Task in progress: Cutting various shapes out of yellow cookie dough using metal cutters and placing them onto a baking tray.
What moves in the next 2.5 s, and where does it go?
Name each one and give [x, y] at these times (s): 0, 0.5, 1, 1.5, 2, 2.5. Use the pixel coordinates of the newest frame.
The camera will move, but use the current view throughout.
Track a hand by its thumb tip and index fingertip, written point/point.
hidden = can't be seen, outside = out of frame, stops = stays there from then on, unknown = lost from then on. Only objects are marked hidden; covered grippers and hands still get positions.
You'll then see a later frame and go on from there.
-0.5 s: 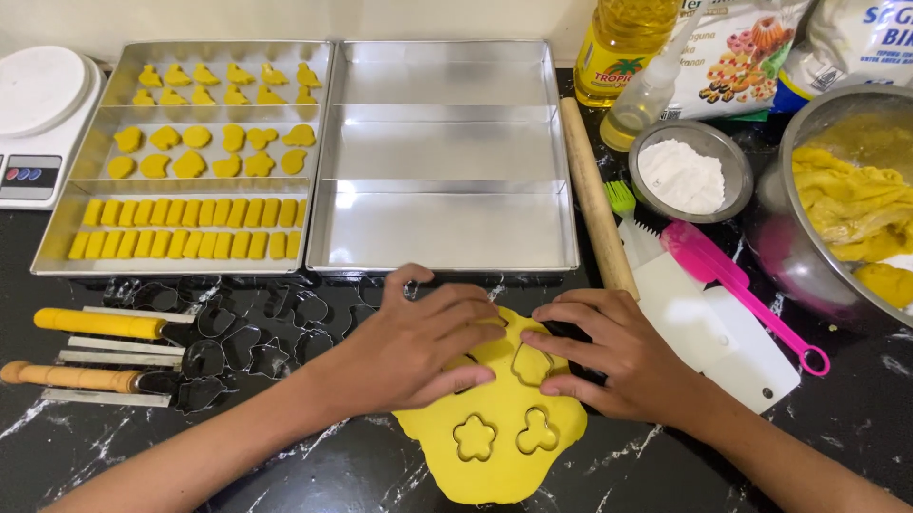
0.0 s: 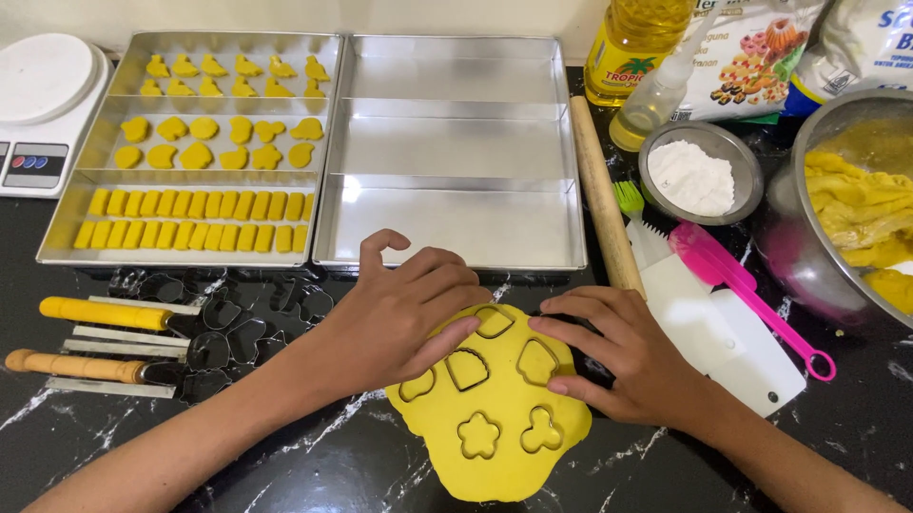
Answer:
left hand: [473, 327]/[482, 298] [476, 346]/[489, 317] [482, 357]/[491, 333] [498, 400]/[509, 365] [505, 411]/[514, 368] [502, 412]/[514, 369]
right hand: [551, 386]/[537, 326] [553, 383]/[535, 331] [549, 386]/[532, 341] [561, 391]/[559, 367] stops

